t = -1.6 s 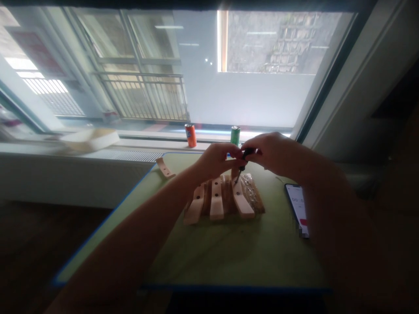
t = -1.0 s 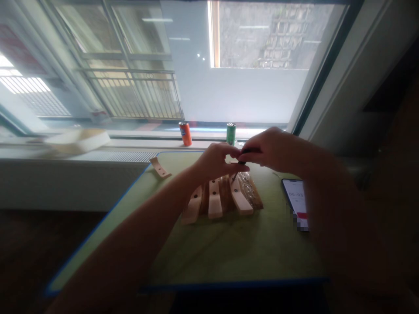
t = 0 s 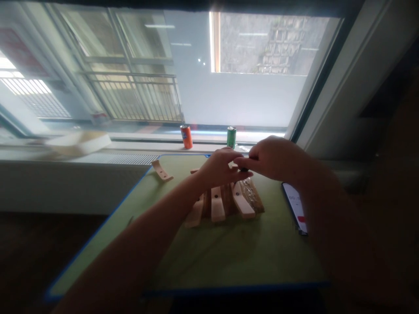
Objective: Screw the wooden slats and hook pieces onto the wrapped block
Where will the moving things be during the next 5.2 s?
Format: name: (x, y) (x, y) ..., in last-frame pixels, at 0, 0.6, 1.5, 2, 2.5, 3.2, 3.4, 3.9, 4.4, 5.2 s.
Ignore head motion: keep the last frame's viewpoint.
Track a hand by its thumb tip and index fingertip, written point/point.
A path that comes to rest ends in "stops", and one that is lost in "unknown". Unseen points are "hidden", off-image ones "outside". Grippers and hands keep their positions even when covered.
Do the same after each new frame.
left hand: (251, 175)/(247, 169) (250, 176)/(243, 173) (244, 174)/(240, 170) (244, 174)/(248, 170) (247, 175)/(247, 171) (250, 169)/(249, 169) (250, 169)/(252, 165) (244, 164)/(244, 165) (240, 164)/(244, 161) (243, 168)/(243, 166)
right hand: (237, 163)/(254, 166) (239, 168)/(255, 170) (236, 168)/(247, 168) (241, 155)/(249, 160) (247, 164)/(244, 164) (247, 159)/(247, 157) (247, 158)/(243, 157) (238, 158)/(239, 159) (237, 155)/(241, 158) (243, 154)/(255, 160)

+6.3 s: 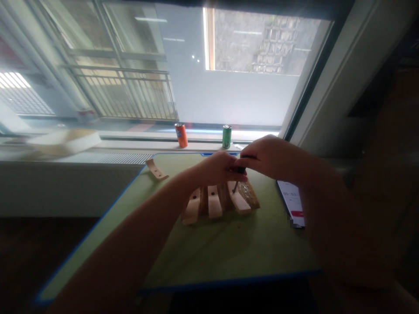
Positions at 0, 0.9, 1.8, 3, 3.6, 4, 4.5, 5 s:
left hand: (246, 181)/(241, 179) (247, 175)/(246, 179) (246, 177)/(236, 174) (242, 179)/(239, 181) (244, 184)/(238, 181) (243, 181)/(237, 179) (244, 179)/(240, 180) (244, 172)/(244, 172)
right hand: (238, 163)/(247, 168) (242, 163)/(236, 159) (239, 165)/(254, 173) (240, 171)/(240, 170) (233, 168)/(246, 172) (240, 172)/(237, 171) (244, 167)/(240, 167) (247, 165)/(259, 167)

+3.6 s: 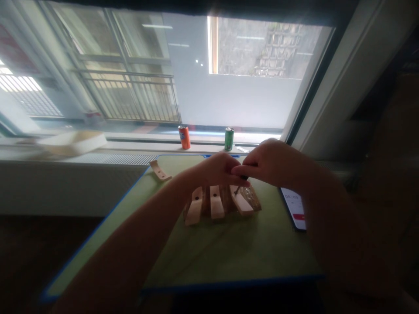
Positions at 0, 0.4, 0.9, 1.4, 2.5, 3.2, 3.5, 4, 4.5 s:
left hand: (246, 187)/(240, 183) (245, 183)/(240, 182) (247, 182)/(242, 183) (247, 175)/(246, 175) (247, 182)/(250, 177) (245, 179)/(244, 175) (244, 183)/(244, 171) (245, 182)/(243, 176) (247, 182)/(245, 176)
right hand: (235, 171)/(248, 175) (242, 175)/(239, 174) (246, 170)/(243, 170) (249, 168)/(261, 170) (243, 168)/(247, 170) (243, 173)/(243, 172) (244, 173)/(242, 170) (247, 173)/(246, 172) (249, 174)/(249, 173)

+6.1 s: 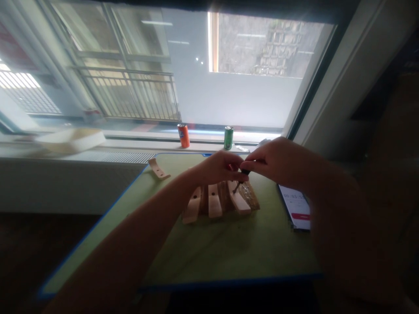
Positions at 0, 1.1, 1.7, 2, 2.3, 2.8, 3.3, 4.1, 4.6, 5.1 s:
black-handled screwdriver: (244, 173) (244, 174) (245, 174) (242, 173) (238, 173) (235, 174) (239, 169) (240, 176) (239, 175) (259, 126)
left hand: (247, 180)/(246, 174) (248, 178)/(251, 176) (249, 187)/(250, 179) (244, 180)/(248, 178) (242, 178)/(245, 170) (244, 180)/(242, 174) (245, 175)/(243, 169) (244, 178)/(242, 174) (240, 160)/(240, 160) (160, 143)/(158, 138)
right hand: (243, 167)/(249, 170) (247, 167)/(250, 169) (245, 167)/(257, 173) (238, 167)/(237, 167) (227, 162)/(244, 165) (233, 172)/(241, 171) (238, 169)/(245, 167) (239, 171)/(244, 170) (246, 161)/(250, 164) (270, 131)/(267, 126)

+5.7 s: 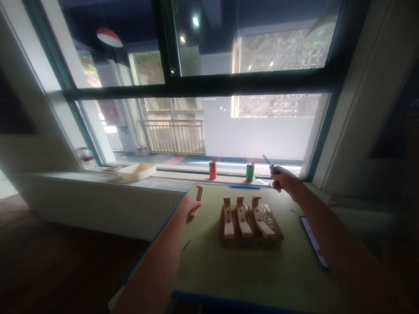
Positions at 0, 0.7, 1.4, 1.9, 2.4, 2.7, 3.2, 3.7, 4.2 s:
black-handled screwdriver: (272, 168) (285, 192) (287, 195) (276, 207) (276, 212) (275, 213) (274, 215) (276, 212) (283, 203)
curved wooden hook piece: (197, 201) (227, 190) (278, 203) (272, 221) (272, 222) (275, 224) (271, 223) (273, 222) (269, 224)
left hand: (202, 206)/(198, 204) (228, 188)/(226, 191) (255, 203)/(247, 195) (249, 201)/(249, 200) (270, 206)/(271, 199) (271, 203)/(264, 200) (269, 204)/(264, 200) (267, 205)/(265, 190) (216, 191)/(214, 191)
right hand: (272, 178)/(271, 176) (275, 194)/(279, 200) (274, 200)/(280, 203) (271, 213)/(272, 216) (271, 218)/(269, 218) (272, 219)/(271, 220) (270, 221)/(269, 223) (271, 217)/(271, 221) (275, 205)/(281, 215)

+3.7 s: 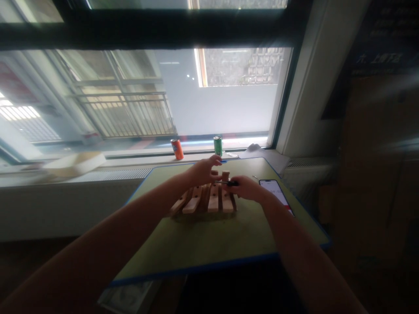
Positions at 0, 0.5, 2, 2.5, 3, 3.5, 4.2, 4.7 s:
black-handled screwdriver: (231, 183) (235, 174) (137, 225) (113, 229) (219, 146) (240, 164) (232, 171) (231, 173)
small metal screw: (115, 240) (115, 240) (93, 248) (67, 239) (194, 163) (223, 173) hidden hidden
left hand: (222, 179)/(222, 164) (162, 174)/(162, 173) (123, 234)/(127, 229) (106, 216)/(113, 209) (203, 166)/(206, 162) (224, 179)/(227, 179) (224, 182)/(227, 185) (223, 183)/(227, 186)
right hand: (224, 189)/(228, 193) (227, 177)/(235, 185) (127, 231)/(141, 232) (98, 237)/(118, 241) (208, 154)/(215, 163) (235, 166)/(239, 175) (227, 173)/(225, 178) (227, 174)/(224, 181)

